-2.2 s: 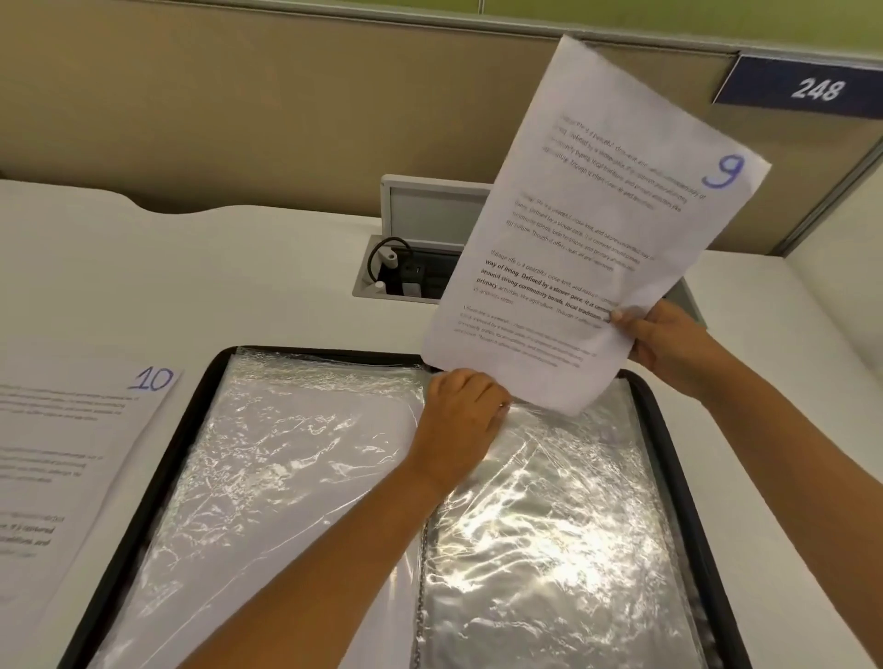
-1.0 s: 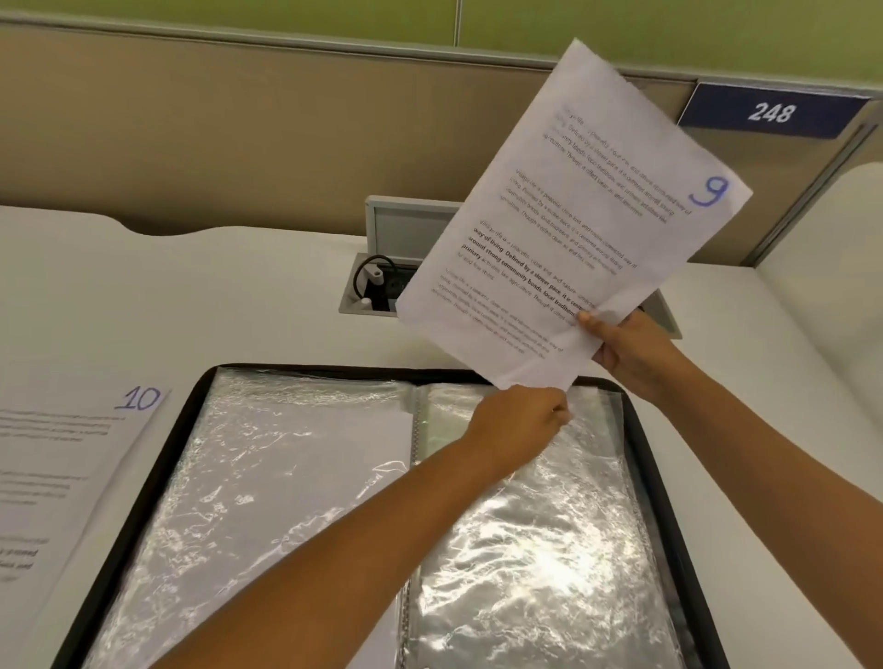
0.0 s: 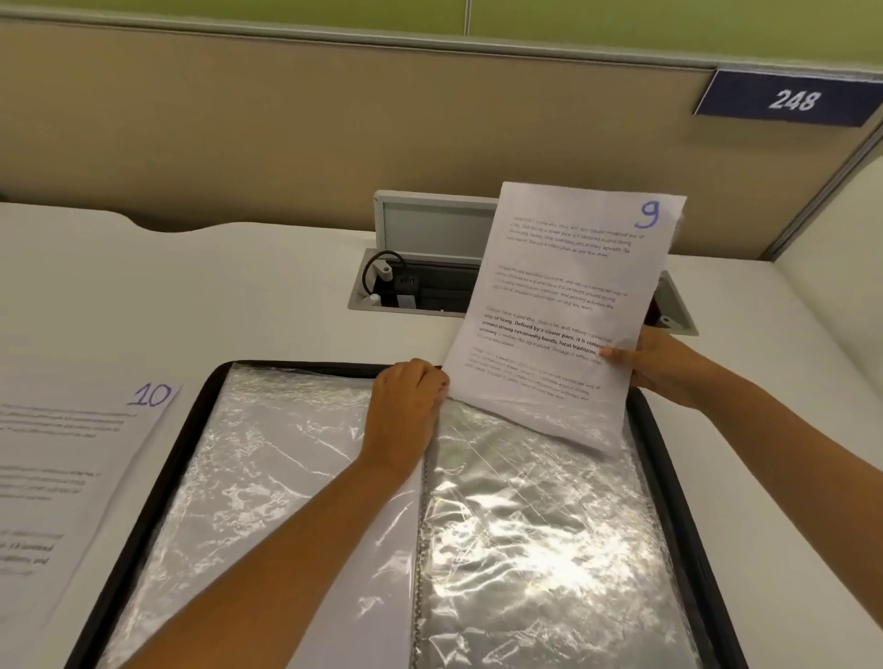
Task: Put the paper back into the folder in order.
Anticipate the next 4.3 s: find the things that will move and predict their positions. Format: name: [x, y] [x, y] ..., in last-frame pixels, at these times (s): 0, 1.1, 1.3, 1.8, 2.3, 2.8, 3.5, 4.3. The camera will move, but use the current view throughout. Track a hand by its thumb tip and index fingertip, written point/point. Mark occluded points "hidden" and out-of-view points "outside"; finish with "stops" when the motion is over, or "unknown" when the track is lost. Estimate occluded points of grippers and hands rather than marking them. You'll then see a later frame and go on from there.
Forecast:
printed sheet numbered 9: [563, 310] [538, 314] [526, 338] [547, 307] [549, 295] [534, 331] [519, 371] [514, 379]
left hand: [438, 391]/[442, 381] [437, 373]/[430, 340] [420, 366]/[416, 337] [433, 378]/[433, 366] [441, 389]/[437, 373] [428, 382]/[428, 376] [452, 387]/[448, 376] [469, 401]/[463, 366]
right hand: [589, 349]/[583, 326] [594, 322]/[586, 303] [578, 336]/[572, 317] [600, 320]/[591, 293] [601, 316]/[595, 292] [591, 330]/[586, 307] [583, 376]/[569, 357] [646, 346]/[609, 364]

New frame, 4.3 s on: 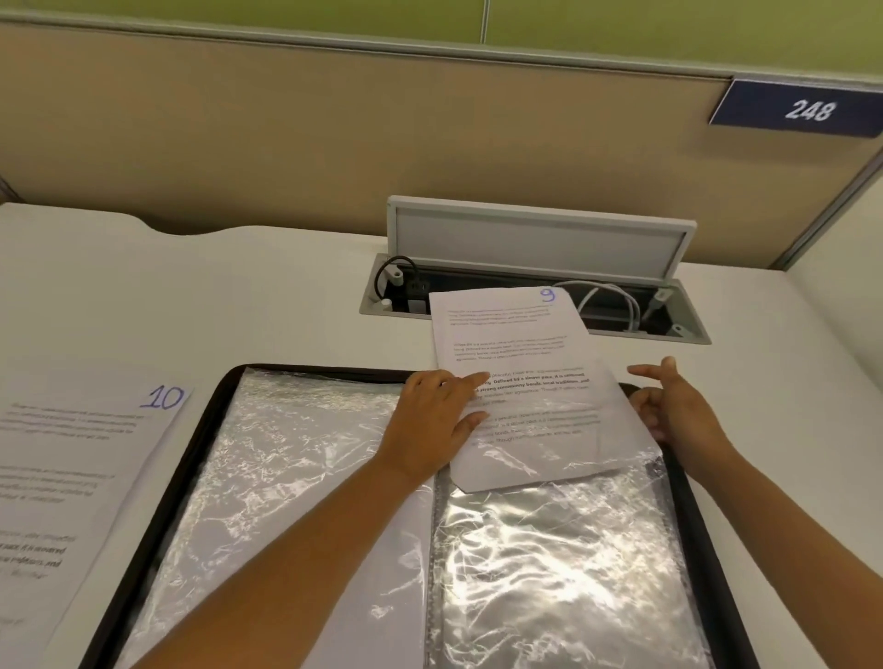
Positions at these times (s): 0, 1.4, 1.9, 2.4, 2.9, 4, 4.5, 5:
printed sheet numbered 9: [531, 386] [516, 422] [519, 428] [516, 432] [520, 443] [529, 446] [526, 444] [544, 452]
left hand: [486, 408]/[479, 373] [514, 305]/[510, 306] [509, 324]/[504, 324] [497, 317]/[509, 314] [512, 330]/[512, 328] [491, 353]/[482, 337] [473, 384]/[459, 348] [469, 371]/[445, 319]
right hand: [665, 355]/[626, 373] [714, 362]/[649, 380] [725, 361]/[653, 382] [710, 367]/[658, 377] [727, 364]/[660, 377] [720, 367]/[660, 382] [697, 367]/[656, 385] [578, 308]/[581, 301]

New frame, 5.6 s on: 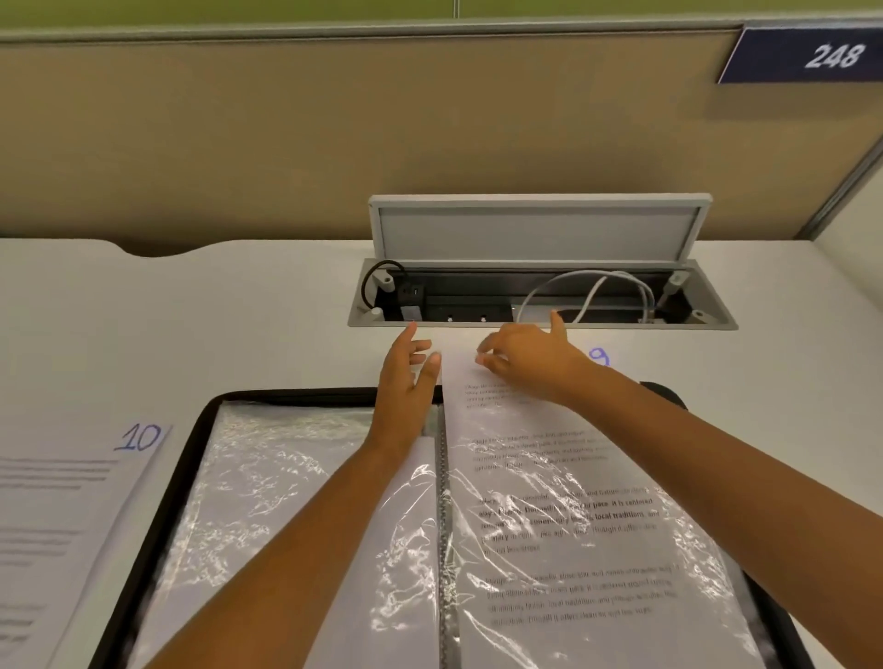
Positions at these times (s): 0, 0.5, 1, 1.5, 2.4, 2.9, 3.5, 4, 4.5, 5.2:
printed sheet numbered 9: [566, 503] [579, 591] [580, 603] [580, 603] [580, 603] outside [295, 621] stops
left hand: [431, 353]/[416, 321] [427, 348]/[415, 323] [423, 421]/[424, 378] outside/[306, 629] outside/[217, 655] outside outside outside outside outside
right hand: [476, 355]/[478, 348] [477, 427]/[505, 424] [484, 497]/[485, 446] outside/[604, 589] outside outside outside outside/[325, 652] outside/[320, 648] outside/[320, 652]

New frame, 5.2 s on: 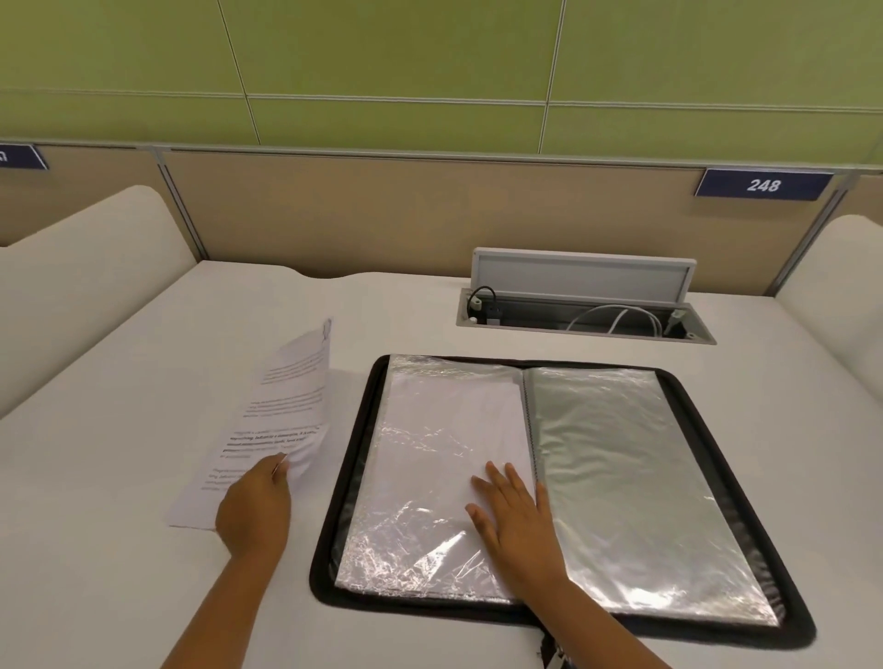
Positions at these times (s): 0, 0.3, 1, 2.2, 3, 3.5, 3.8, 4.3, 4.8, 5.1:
printed sheet numbered 10: [269, 428] [407, 418] [603, 448] [687, 296] [643, 259] [602, 267] [614, 283] [604, 302] [599, 306] [598, 309]
left hand: [282, 467]/[285, 468] [416, 456]/[425, 448] [570, 497]/[569, 497] [543, 389]/[550, 385] [565, 365]/[565, 371] [574, 366]/[572, 364] [600, 367]/[591, 364] [621, 385]/[607, 378] [567, 379]/[555, 373] [567, 386]/[557, 373]
right hand: [475, 507]/[472, 469] [489, 496]/[478, 462] [666, 470]/[652, 466] [692, 351]/[694, 338] [639, 316]/[640, 298] [627, 320]/[620, 300] [643, 326]/[634, 308] [639, 339]/[629, 320] [636, 337]/[628, 321] [628, 338]/[623, 327]

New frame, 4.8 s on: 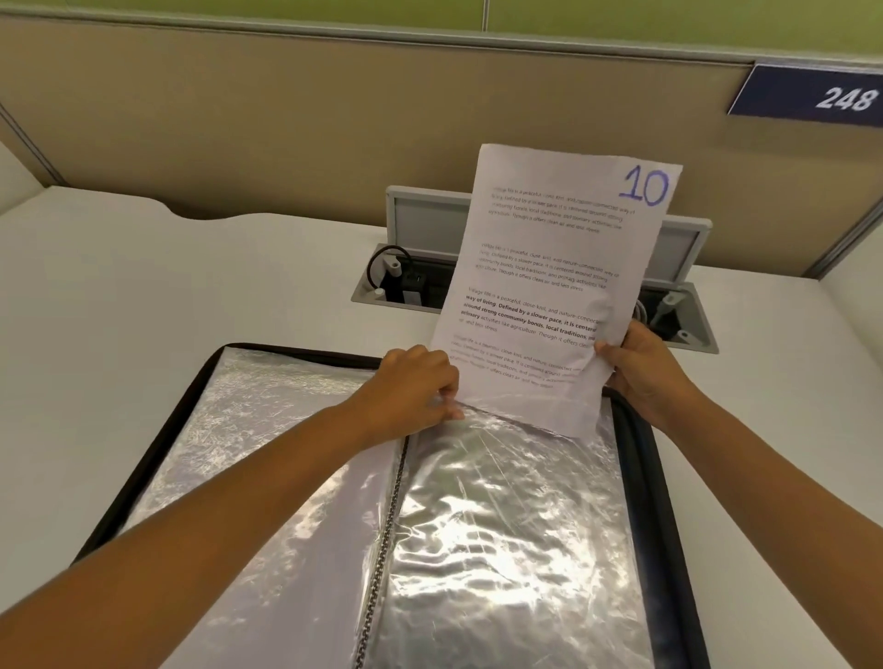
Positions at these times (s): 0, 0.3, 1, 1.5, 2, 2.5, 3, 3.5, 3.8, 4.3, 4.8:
printed sheet numbered 10: [549, 287] [543, 293] [561, 297] [541, 307] [517, 381] [511, 394] [512, 415] [511, 472] [508, 479] [510, 538] [523, 604]
left hand: [468, 407]/[453, 395] [469, 416]/[456, 395] [470, 412]/[468, 401] [451, 404]/[436, 378] [499, 403]/[491, 350] [477, 382]/[457, 333] [440, 366]/[429, 343] [443, 370]/[426, 328] [426, 362]/[408, 326] [408, 355]/[392, 326] [422, 366]/[411, 338]
right hand: [591, 343]/[582, 317] [574, 348]/[572, 326] [596, 359]/[584, 333] [579, 360]/[572, 339] [590, 348]/[602, 335] [503, 377]/[515, 344] [499, 342]/[515, 318] [477, 347]/[499, 319] [474, 338]/[493, 314] [476, 367]/[484, 367] [465, 413]/[474, 381]

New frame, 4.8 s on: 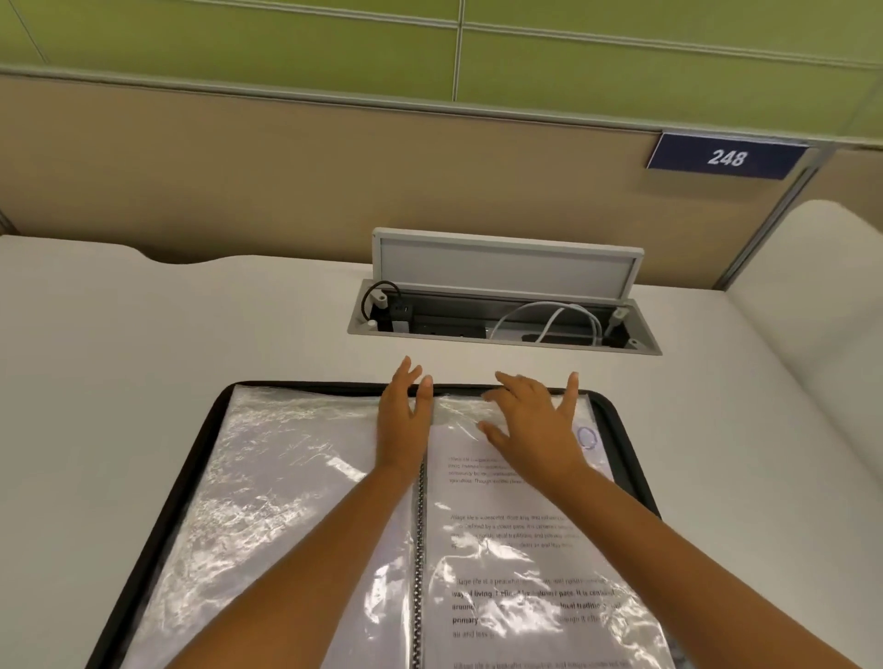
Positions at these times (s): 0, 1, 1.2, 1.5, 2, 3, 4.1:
printed sheet numbered 9: [290, 545] [290, 545] [290, 545] [290, 545] [290, 545] [379, 546] hidden
left hand: [433, 385]/[417, 361] [208, 595]/[219, 546] [200, 595]/[210, 552] [156, 590]/[170, 532] [138, 574]/[138, 515] [133, 581]/[146, 525] [141, 576]/[156, 525]
right hand: [475, 422]/[478, 394] [608, 547]/[624, 504] [608, 577]/[629, 532] [549, 595]/[592, 536] outside/[213, 659] [416, 651]/[388, 630] outside/[226, 630]

